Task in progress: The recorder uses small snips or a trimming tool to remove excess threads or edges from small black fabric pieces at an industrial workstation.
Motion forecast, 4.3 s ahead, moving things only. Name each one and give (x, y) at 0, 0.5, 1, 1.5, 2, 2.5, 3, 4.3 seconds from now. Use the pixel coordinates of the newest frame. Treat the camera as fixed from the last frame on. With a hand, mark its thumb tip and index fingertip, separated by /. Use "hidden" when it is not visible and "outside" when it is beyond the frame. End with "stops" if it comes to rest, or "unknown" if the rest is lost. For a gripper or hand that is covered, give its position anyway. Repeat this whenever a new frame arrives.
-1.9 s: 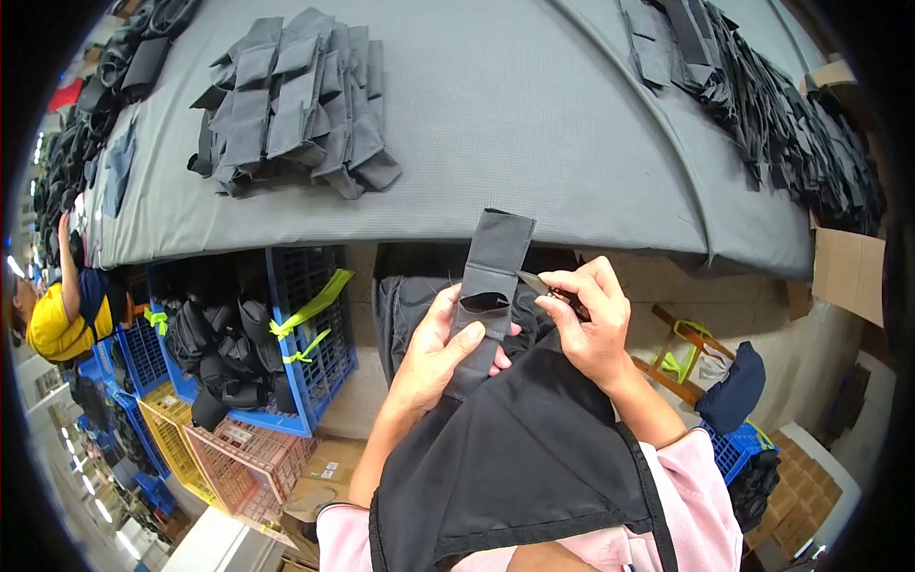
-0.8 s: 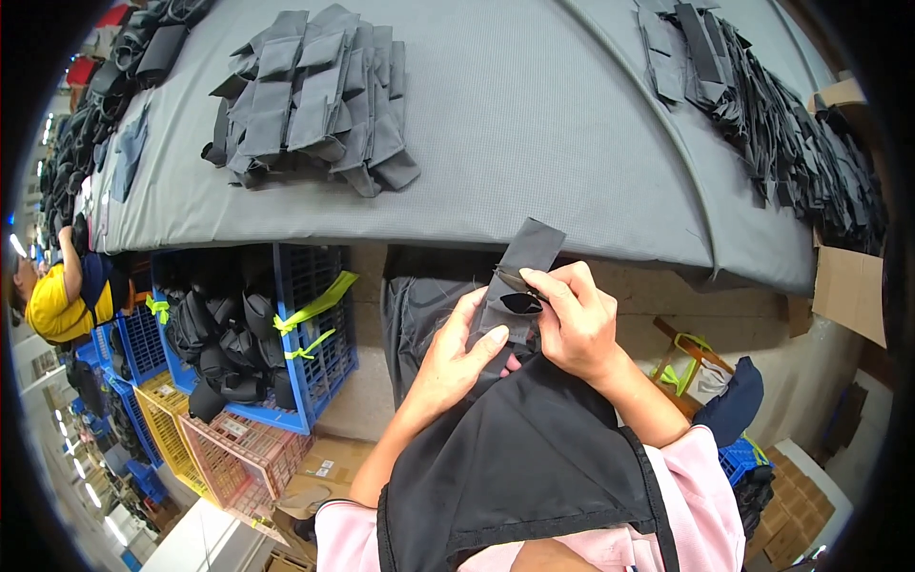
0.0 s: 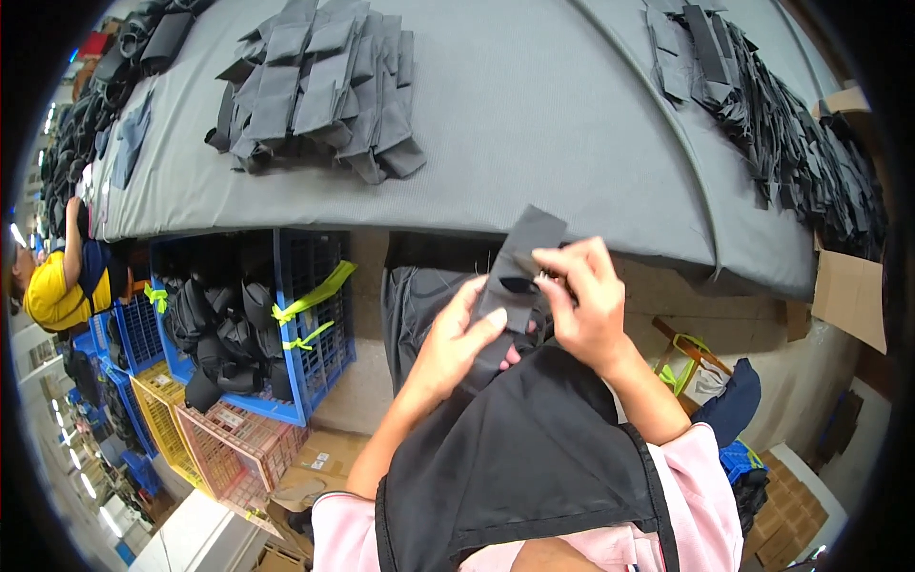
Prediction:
thread snips with orange loop: (546, 277) (515, 334) (514, 331) (489, 336) (501, 348) (493, 347) (510, 331) (516, 319)
dark gray fabric strip: (512, 286) (430, 246) (434, 245) (439, 245) (444, 248) (440, 248) (436, 240) (446, 245)
left hand: (503, 312)/(508, 283) (412, 236)/(429, 222) (420, 237)/(438, 222) (425, 240)/(445, 227) (429, 240)/(449, 229) (425, 242)/(442, 226) (430, 239)/(442, 224) (442, 238)/(440, 214)
right hand: (548, 275)/(538, 253) (513, 346)/(513, 319) (518, 339)/(516, 323) (496, 345)/(500, 325) (510, 354)/(509, 335) (498, 356)/(497, 334) (500, 339)/(488, 325) (521, 329)/(520, 303)

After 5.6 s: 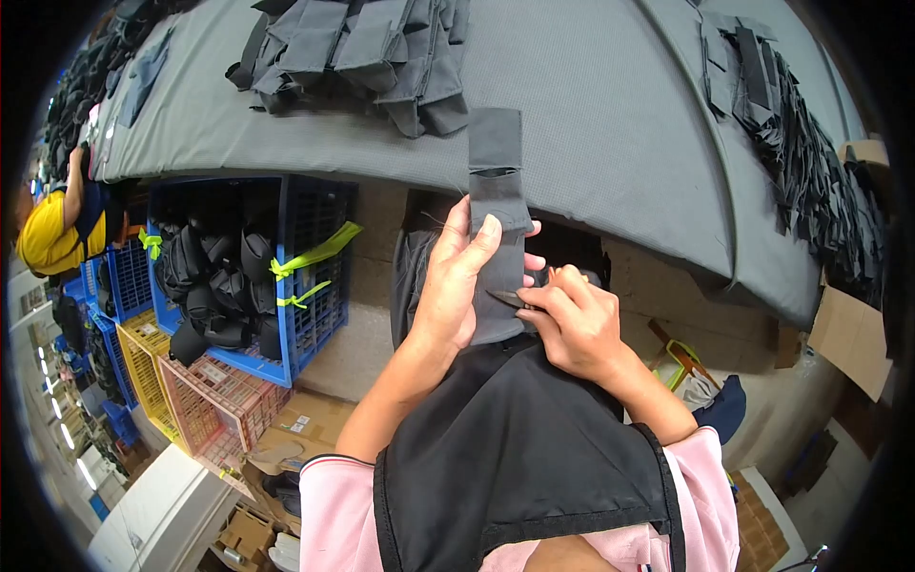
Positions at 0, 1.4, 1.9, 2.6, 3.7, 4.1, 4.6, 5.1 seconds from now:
thread snips with orange loop: (518, 302) (578, 282) (574, 289) (559, 291) (537, 361) (585, 287) (565, 261) (561, 270)
dark gray fabric strip: (499, 223) (509, 273) (517, 278) (522, 281) (493, 265) (510, 256) (502, 266) (504, 265)
left hand: (490, 212)/(503, 198) (525, 298)/(517, 265) (531, 307)/(527, 273) (537, 320)/(532, 283) (451, 184)/(484, 206) (481, 264)/(498, 210) (499, 278)/(488, 276) (501, 268)/(482, 277)
right hand: (528, 313)/(531, 293) (558, 287)/(569, 258) (564, 300)/(577, 278) (550, 301)/(566, 284) (526, 332)/(523, 322) (546, 281)/(557, 283) (535, 254)/(536, 267) (553, 282)/(570, 253)

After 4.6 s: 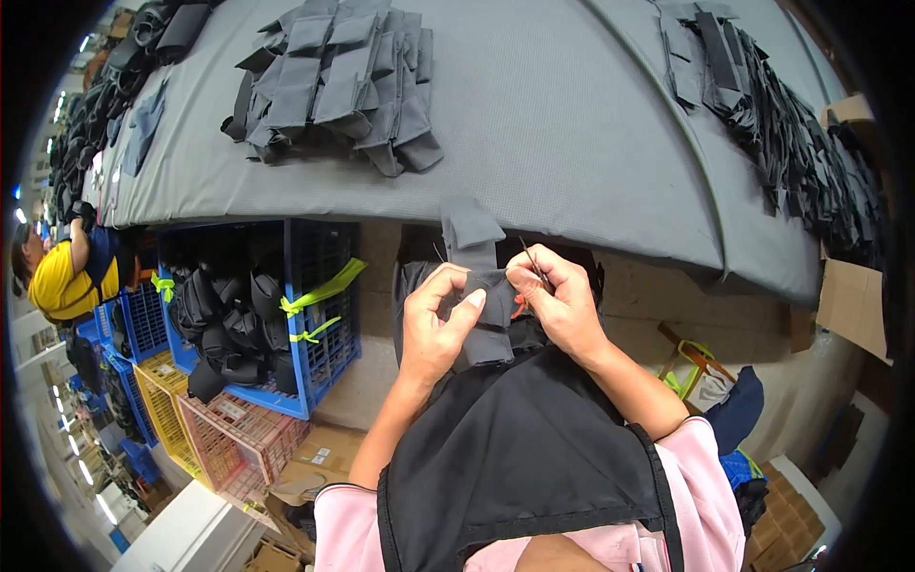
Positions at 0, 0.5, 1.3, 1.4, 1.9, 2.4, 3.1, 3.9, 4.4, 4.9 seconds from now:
thread snips with orange loop: (540, 275) (536, 284) (528, 285) (526, 284) (524, 292) (524, 292) (547, 287) (533, 298) (529, 299) (556, 295)
dark gray fabric strip: (482, 286) (484, 284) (493, 292) (491, 291) (496, 302) (496, 302) (501, 298) (505, 308) stops
left hand: (481, 297)/(471, 297) (482, 288)/(465, 298) (494, 298)/(478, 305) (494, 302)/(478, 306) (497, 312)/(481, 315) (494, 311)/(478, 313) (501, 300)/(490, 302) (511, 310)/(506, 301) (505, 307)/(502, 303) (489, 283)/(498, 291)
right hand: (511, 272)/(515, 283) (531, 295)/(543, 267) (537, 300)/(541, 273) (538, 302)/(538, 274) (537, 307)/(534, 280) (536, 306)/(537, 278) (540, 303)/(546, 269) (544, 314)/(543, 285) (543, 312)/(537, 287) (549, 307)/(550, 281)

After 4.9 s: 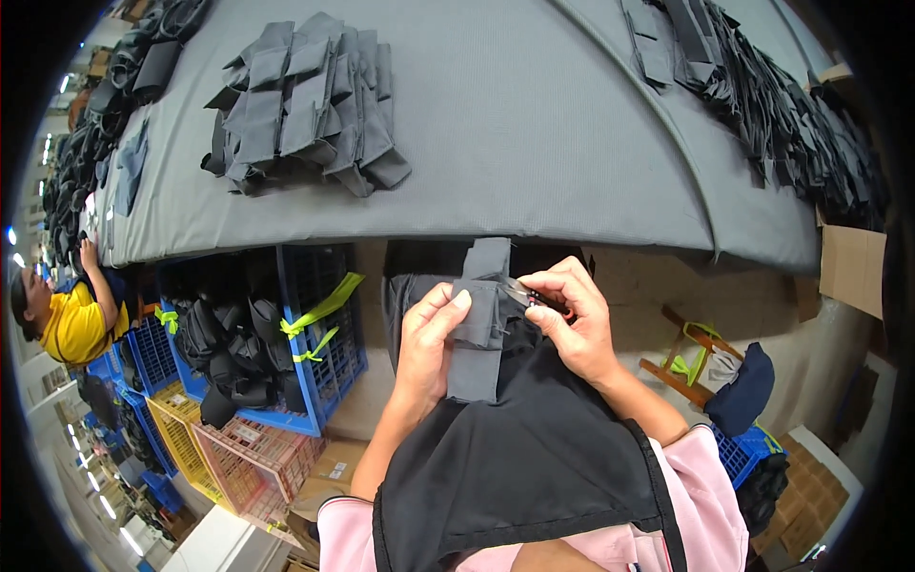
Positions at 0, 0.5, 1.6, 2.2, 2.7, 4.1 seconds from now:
thread snips with orange loop: (532, 297) (545, 320) (531, 319) (529, 323) (516, 331) (536, 347)
left hand: (463, 293)/(473, 300) (464, 291)/(463, 308) (459, 282)/(464, 282) (458, 288)/(451, 319) (457, 286)/(445, 319) (452, 290)/(460, 305)
right hand: (526, 311)/(524, 284) (526, 329)/(526, 295) (522, 331)/(524, 306) (527, 334)/(527, 315) (512, 340)/(521, 323) (515, 356)/(529, 324)

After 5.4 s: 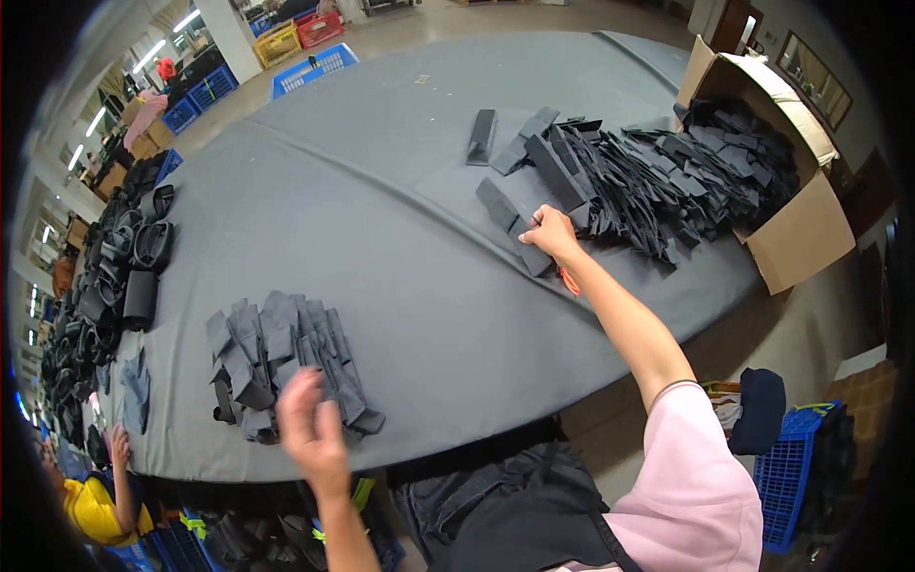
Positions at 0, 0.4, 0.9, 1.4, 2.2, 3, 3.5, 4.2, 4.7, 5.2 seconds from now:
thread snips with orange loop: (563, 266) (512, 403) (501, 409) (489, 440) (485, 430) (487, 405) (497, 400) (498, 448) (476, 472) (478, 475)
dark gray fabric strip: (515, 226) (455, 380) (464, 451) (451, 456) (457, 435) (465, 430) (471, 434) (448, 471) (451, 501) (457, 503)
left hand: (328, 404)/(315, 380) (481, 384)/(438, 365) (496, 451)/(444, 406) (494, 460)/(439, 418) (481, 454)/(431, 417) (463, 436)/(446, 422) (480, 448)/(462, 427) (429, 452)/(442, 460) (432, 461)/(449, 477) (443, 465)/(457, 479)
right hand: (523, 243)/(536, 229) (483, 417)/(496, 406) (476, 433)/(478, 416) (472, 464)/(467, 443) (477, 444)/(469, 420) (485, 428)/(471, 407) (492, 427)/(476, 404) (476, 463)/(473, 440) (491, 472)/(468, 459) (493, 480)/(469, 469)

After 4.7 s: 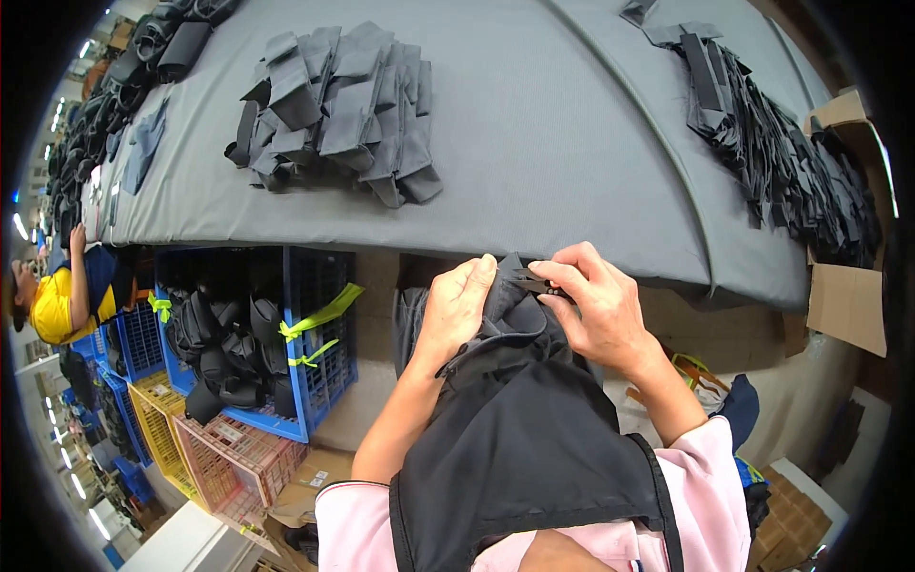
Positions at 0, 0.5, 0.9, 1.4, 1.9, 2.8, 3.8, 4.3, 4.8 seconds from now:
thread snips with orange loop: (540, 286) (536, 293) (568, 279) (535, 305) (555, 311) (529, 324) (516, 347) (526, 342) (519, 348)
dark gray fabric strip: (503, 307) (508, 313) (504, 318) (512, 321) (516, 324) (503, 340) (496, 356) stops
left hand: (489, 254)/(494, 285) (497, 265)/(500, 293) (491, 267)/(493, 297) (499, 268)/(487, 307) (504, 273)/(491, 309) (498, 281)/(504, 316) (500, 299)/(498, 333) (503, 299)/(501, 334) (508, 301)/(508, 335)
right hand: (553, 296)/(544, 264) (546, 309)/(532, 279) (571, 290)/(566, 259) (547, 316)/(539, 290) (552, 318)/(551, 292) (552, 324)/(542, 315) (540, 346)/(518, 338) (538, 350)/(523, 328) (537, 349)/(530, 336)

